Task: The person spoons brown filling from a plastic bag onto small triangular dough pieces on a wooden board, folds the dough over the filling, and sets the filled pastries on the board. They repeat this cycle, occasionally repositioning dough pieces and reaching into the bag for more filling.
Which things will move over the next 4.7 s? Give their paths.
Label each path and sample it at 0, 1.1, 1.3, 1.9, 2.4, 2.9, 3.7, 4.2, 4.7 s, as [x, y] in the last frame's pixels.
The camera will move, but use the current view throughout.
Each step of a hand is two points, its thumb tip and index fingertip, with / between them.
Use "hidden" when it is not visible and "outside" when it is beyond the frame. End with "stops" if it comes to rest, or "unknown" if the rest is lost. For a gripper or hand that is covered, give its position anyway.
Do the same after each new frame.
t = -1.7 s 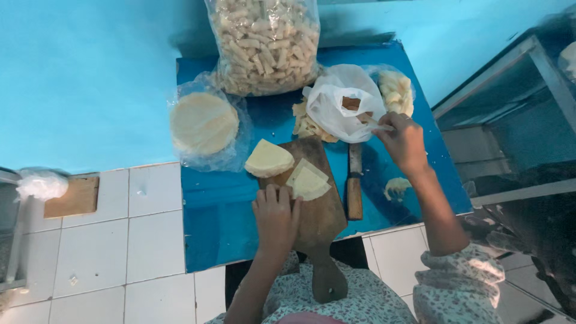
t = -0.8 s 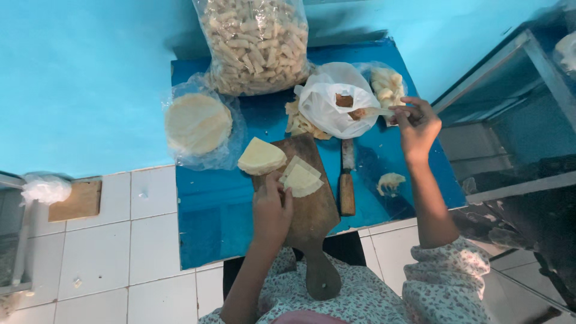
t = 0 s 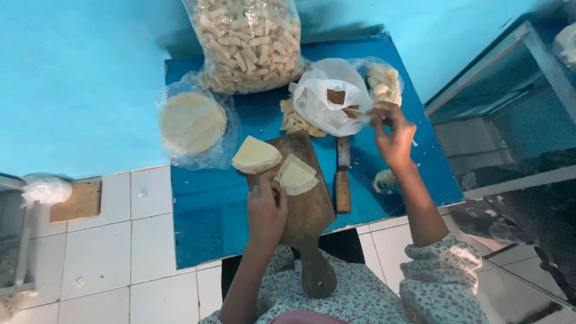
small plastic spoon: [362, 113] [288, 179] [282, 176] [317, 104] [290, 106] [246, 142] [222, 176] [269, 132] [248, 122]
left hand: [288, 190]/[280, 174] [257, 187]/[249, 174] [250, 178]/[243, 165] [244, 156]/[237, 144] [191, 160]/[183, 148] [160, 169]/[151, 157] [177, 177]/[169, 165] [173, 179]/[165, 167] [140, 192]/[131, 177]
right hand: [375, 113]/[377, 105] [300, 178]/[299, 171] [288, 174]/[285, 171] [307, 103]/[308, 99] [271, 101]/[275, 94] [222, 136]/[226, 128] [206, 176]/[195, 174] [242, 137]/[242, 132] [172, 184]/[174, 171]

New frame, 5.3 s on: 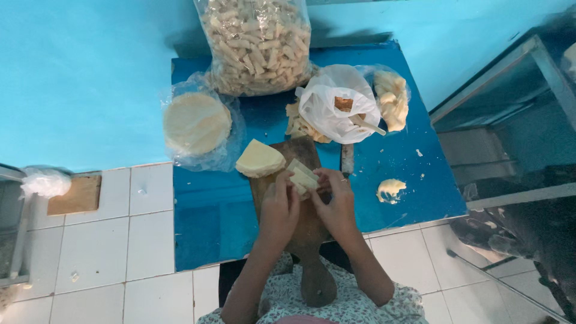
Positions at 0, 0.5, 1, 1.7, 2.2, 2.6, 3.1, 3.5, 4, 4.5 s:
triangular dough wrapper: [303, 181] [303, 170] [297, 158] [291, 160] [289, 169] [287, 175] [287, 181] stops
left hand: [295, 189]/[290, 173] [304, 174]/[298, 155] [295, 156]/[292, 150] [283, 159]/[281, 152] [281, 180]/[281, 168] [276, 189]/[278, 182] [282, 200]/[283, 193] [280, 199]/[286, 192] [286, 196]/[287, 190] [280, 193]/[282, 187]
right hand: [311, 189]/[317, 172] [311, 177]/[320, 159] [304, 157]/[307, 139] [289, 160]/[295, 146] [293, 175]/[294, 156] [290, 188]/[290, 175] [291, 192]/[289, 179] [296, 193]/[291, 177] [295, 195]/[294, 183] [291, 186]/[289, 174]

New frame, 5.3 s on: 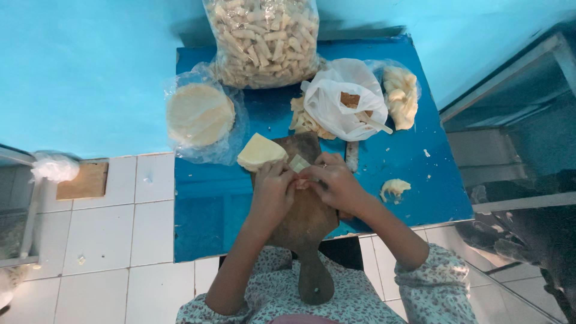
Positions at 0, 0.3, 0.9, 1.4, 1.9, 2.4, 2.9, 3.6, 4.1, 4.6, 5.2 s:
triangular dough wrapper: [300, 173] [300, 171] [298, 171] [293, 168] [290, 168] [292, 170] [292, 169] [305, 191] [281, 184] hidden hidden
left hand: [293, 185]/[295, 179] [295, 184]/[296, 180] [294, 186]/[295, 180] [290, 183]/[289, 179] [287, 182]/[286, 175] [288, 183]/[289, 177] [284, 175]/[283, 165] [297, 193]/[297, 180] [281, 187]/[275, 180] [289, 187]/[282, 174] [299, 197]/[292, 177]
right hand: [312, 186]/[304, 175] [307, 185]/[306, 166] [308, 185]/[306, 169] [302, 184]/[301, 171] [300, 180]/[295, 165] [300, 179]/[298, 172] [305, 180]/[300, 169] [307, 188]/[306, 162] [291, 191]/[287, 183] [324, 18]/[332, 2] [370, 142]/[384, 129]

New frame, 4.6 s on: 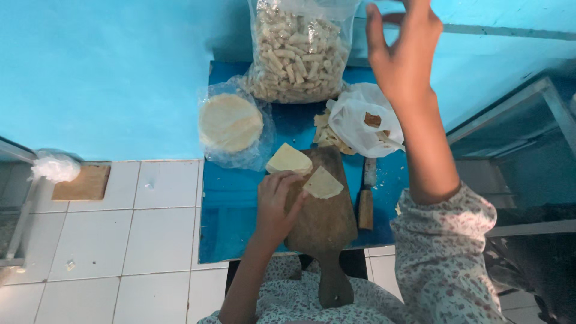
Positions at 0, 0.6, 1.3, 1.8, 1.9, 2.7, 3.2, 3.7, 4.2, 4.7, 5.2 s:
small plastic spoon: [391, 141] [389, 145] [385, 139] [386, 137] [383, 137] [361, 170] [325, 182] [340, 173] [378, 140] [381, 143] [381, 143]
triangular dough wrapper: [322, 184] [322, 184] [322, 184] [322, 184] [322, 184] [322, 184] [322, 184] [322, 184] [326, 180] [322, 178] [317, 172]
left hand: [306, 193]/[300, 178] [312, 205]/[305, 184] [310, 202]/[302, 183] [308, 199]/[300, 181] [307, 199]/[300, 181] [302, 195]/[293, 183] [301, 186]/[299, 177] [299, 185]/[296, 171] [307, 189]/[308, 174] stops
right hand: [368, 9]/outside [387, 153]/[403, 139] [395, 134]/[404, 122] [402, 135]/[415, 125] [391, 136]/[404, 125] [383, 172]/[393, 159] [343, 190]/[349, 180] [364, 182]/[366, 178] [375, 155]/[383, 139] [329, 189]/[334, 176] [319, 188]/[328, 172]

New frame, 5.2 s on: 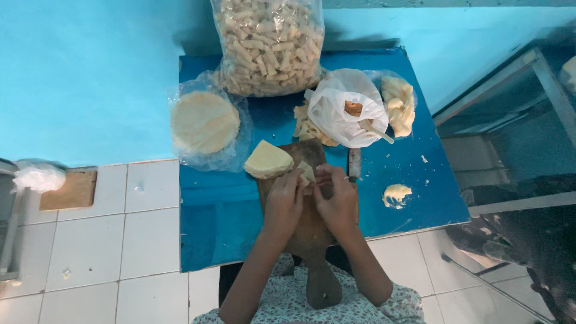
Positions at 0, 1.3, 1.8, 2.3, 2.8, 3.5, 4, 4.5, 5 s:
triangular dough wrapper: [306, 174] [304, 173] [304, 171] [304, 169] [304, 167] [304, 162] [304, 161] [296, 154] hidden
left hand: [301, 186]/[302, 171] [298, 191]/[302, 185] [296, 184]/[302, 177] [300, 184]/[300, 179] [297, 177]/[299, 175] [295, 181]/[301, 167] [295, 176]/[298, 167] [281, 163]/[282, 152] [258, 163]/[258, 152]
right hand: [313, 185]/[321, 167] [315, 192]/[311, 174] [313, 181]/[307, 161] [309, 185]/[307, 168] [318, 176]/[308, 158] [312, 177]/[306, 161] [315, 175]/[308, 164] [302, 161]/[293, 136] [308, 131]/[287, 116]

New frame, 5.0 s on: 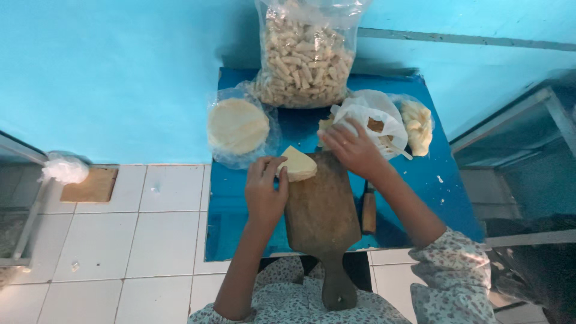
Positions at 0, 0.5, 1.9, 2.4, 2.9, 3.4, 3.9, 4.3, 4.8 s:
thin stack of triangular dough wrappers: hidden hidden [322, 125] [302, 200] [310, 206] [291, 207] [270, 201] [305, 206] [311, 205]
triangular dough wrapper: hidden hidden hidden hidden hidden [348, 190] [323, 179] stops
left hand: [284, 169]/[285, 159] [285, 174]/[283, 163] [287, 176]/[286, 168] [278, 197]/[309, 186] [304, 216]/[310, 190] [276, 202]/[295, 190] [254, 198]/[271, 182] [281, 208]/[305, 193] [297, 220]/[304, 189]
right hand: [333, 144]/[316, 128] [354, 19]/[362, 5] [328, 124]/[340, 104] [308, 222]/[314, 202] [314, 225]/[324, 206] [368, 190]/[377, 183] [317, 198]/[319, 187] [300, 229]/[309, 213] [312, 223]/[324, 207]

